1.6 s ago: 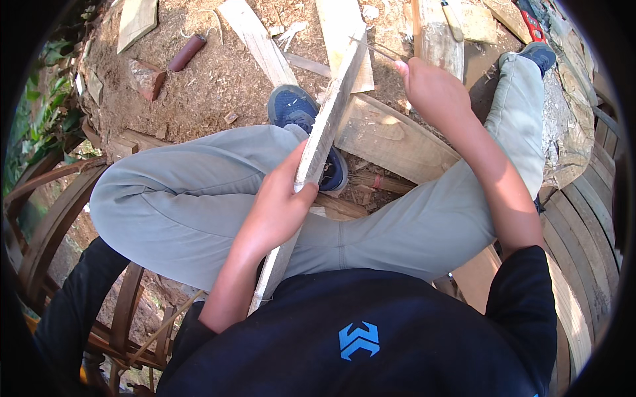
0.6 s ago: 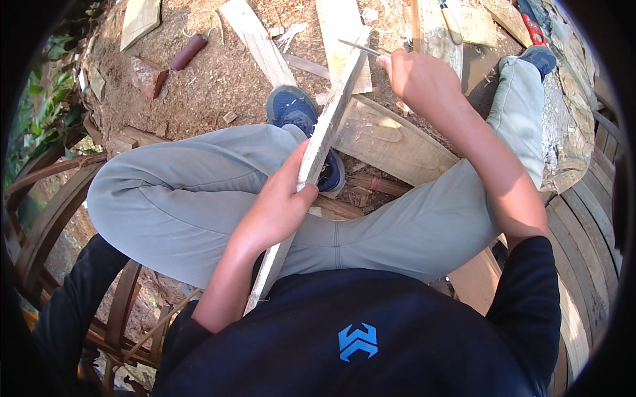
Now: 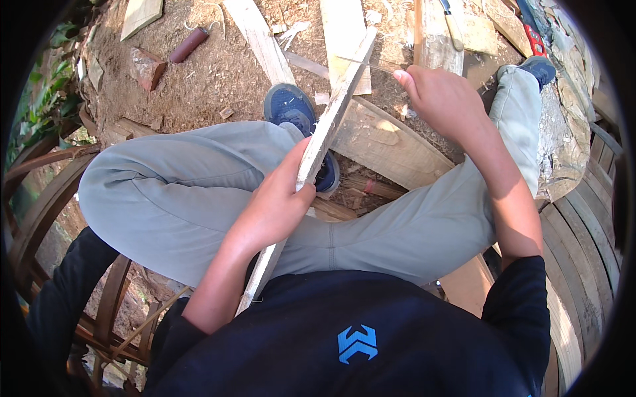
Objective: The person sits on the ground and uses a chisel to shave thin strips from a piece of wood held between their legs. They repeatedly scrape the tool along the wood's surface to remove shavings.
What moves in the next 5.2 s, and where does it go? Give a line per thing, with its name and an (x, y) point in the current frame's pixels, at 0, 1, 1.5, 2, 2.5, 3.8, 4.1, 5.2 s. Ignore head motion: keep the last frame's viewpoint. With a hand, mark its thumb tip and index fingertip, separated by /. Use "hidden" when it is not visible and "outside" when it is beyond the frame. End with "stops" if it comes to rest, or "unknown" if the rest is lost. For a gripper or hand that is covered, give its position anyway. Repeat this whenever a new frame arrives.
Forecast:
long pale wooden slat: (310, 167) (299, 174) (284, 170) (285, 167) (294, 171) (297, 161) (296, 165) (292, 164)
knife with dark blade and brown handle: (390, 71) (380, 50) (364, 54) (362, 50) (365, 65) (379, 62) (369, 61) (363, 31)
left hand: (310, 183)/(312, 138) (293, 207)/(289, 151) (304, 132)/(269, 101) (340, 103)/(321, 101) (341, 98)/(325, 95) (346, 90)/(338, 100) (344, 92)/(339, 101) (342, 93)/(334, 105)
right hand: (400, 74)/(419, 87) (385, 49)/(396, 60) (366, 52)/(379, 66) (366, 47)/(374, 58) (374, 67)/(383, 73) (390, 65)/(403, 76) (376, 71)/(396, 77) (368, 36)/(383, 44)

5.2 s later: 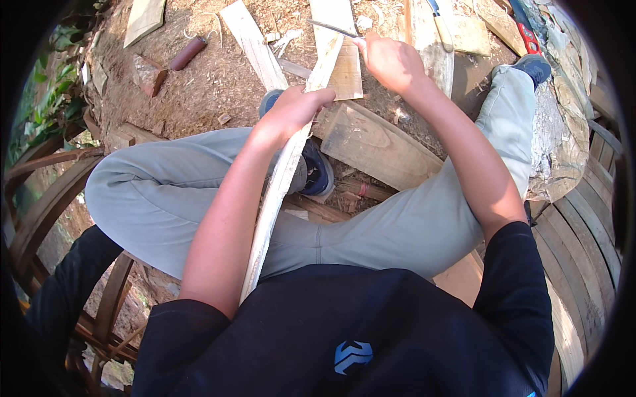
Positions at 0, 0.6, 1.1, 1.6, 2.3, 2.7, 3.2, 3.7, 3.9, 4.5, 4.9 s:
long pale wooden slat: (284, 167) (282, 167) (282, 161) (277, 161) (277, 161) (278, 158) (273, 164) (274, 157) stops
knife with dark blade and brown handle: (353, 37) (378, 60) (373, 46) (362, 86) (366, 58) (376, 52) (358, 90) (372, 44) (361, 74) (378, 43) (360, 77)
left hand: (331, 97)/(324, 109) (329, 98)/(322, 105) (329, 100)/(320, 104) (324, 99)/(317, 104) (323, 100)/(315, 105) (325, 100)/(317, 106) (321, 99)/(315, 105) stops
right hand: (357, 42)/(373, 49) (384, 64)/(393, 74) (375, 51)/(387, 59) (368, 89)/(380, 101) (375, 64)/(382, 77) (380, 57)/(391, 68) (364, 91)/(376, 107) (377, 50)/(384, 60) (369, 75)/(374, 89) (382, 48)/(389, 61) (366, 81)/(377, 95)

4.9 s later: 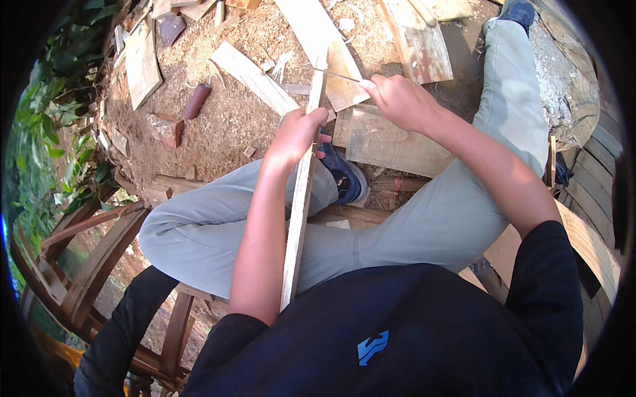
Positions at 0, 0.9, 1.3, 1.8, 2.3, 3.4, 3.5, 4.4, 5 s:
knife with dark blade and brown handle: (359, 81) (357, 59) (359, 61) (345, 74) (357, 34) (355, 55) (356, 66) (361, 65) (334, 55)
right hand: (366, 83)/(381, 93) (366, 65)/(378, 70) (367, 63)/(380, 75) (350, 79)/(367, 78) (363, 43)/(375, 50) (365, 58)/(376, 64) (366, 67)/(378, 73) (368, 67)/(382, 75) (339, 59)/(355, 64)

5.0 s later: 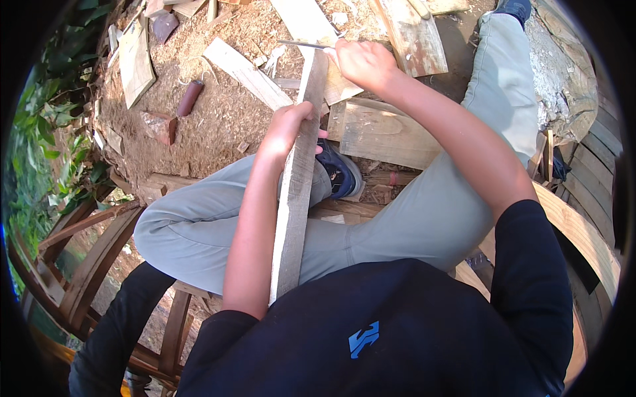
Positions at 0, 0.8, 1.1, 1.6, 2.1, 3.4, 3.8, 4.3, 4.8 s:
long pale wooden slat: (297, 174) (300, 172) (302, 173) (307, 173) (304, 183) (315, 189) (317, 178) (317, 188) (315, 183)
knife with dark blade and brown handle: (326, 49) (337, 37) (360, 25) (419, 37) (393, 45) (359, 97) (530, 203) (458, 287) (465, 255)
left hand: (312, 110)/(318, 117) (322, 111)/(324, 119) (325, 114)/(325, 118) (337, 110)/(340, 106) (341, 111)/(338, 93) (311, 80)/(310, 68) (335, 101)/(318, 85) (350, 130)/(344, 119) (339, 125)/(336, 116)
right hand: (330, 52)/(347, 57) (342, 41)/(353, 41) (361, 22)/(369, 33) (426, 33)/(421, 64) (395, 55)/(394, 63) (361, 119)/(381, 95) (527, 209)/(527, 206) (456, 288)/(457, 289) (465, 254)/(468, 257)

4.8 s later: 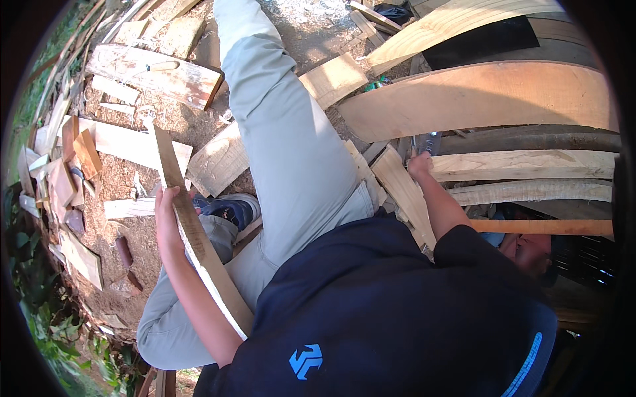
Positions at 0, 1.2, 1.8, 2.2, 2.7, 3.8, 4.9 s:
long pale wooden slat: (192, 233) (196, 228) (191, 232) (198, 244) (206, 245) (209, 242) (217, 239)
curved knife with pale wooden handle: hidden (412, 158) (432, 146) (190, 140) (177, 170) (181, 158) (172, 146)
left hand: (176, 189)/(178, 183) (179, 185)/(180, 179) (168, 178)/(165, 173) (171, 194)/(176, 189) (180, 200)/(182, 198) (183, 196)/(184, 194) (188, 187)/(190, 187)
right hand: (413, 153)/(420, 152) (415, 167)/(424, 163) (433, 146)/(433, 154) (194, 136)/(219, 133) (178, 170)/(198, 159) (179, 154)/(201, 145) (176, 147)/(181, 135)

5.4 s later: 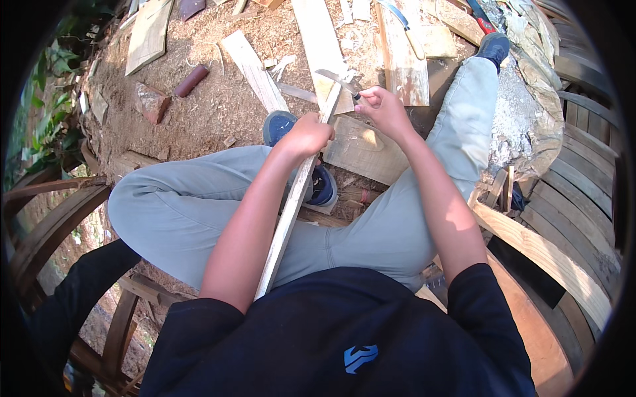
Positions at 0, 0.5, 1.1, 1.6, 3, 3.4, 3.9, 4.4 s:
long pale wooden slat: (296, 191) (290, 180) (288, 175) (281, 175) (280, 179) (272, 174) (271, 177) (288, 189)
curved knife with pale wooden handle: (355, 95) (352, 83) (352, 83) (352, 83) (352, 83) (359, 82) (354, 79) (397, 92)
curved bluish knife with wooden handle: (407, 29) (407, 29) (425, 35) (490, 196) hidden hidden hidden hidden
left hand: (332, 135)/(328, 134) (320, 133)/(316, 130) (316, 135)/(314, 132) (318, 126)/(315, 122) (319, 128)/(314, 123) (300, 123)/(298, 117) (298, 132)/(294, 124) (323, 137)/(315, 128)
right hand: (355, 109)/(360, 97) (385, 53)/(392, 51) (422, 39)/(432, 41) (493, 201)/(485, 200) (445, 238)/(446, 235) (363, 101)/(366, 97) (363, 94)/(364, 86) (394, 104)/(402, 110)

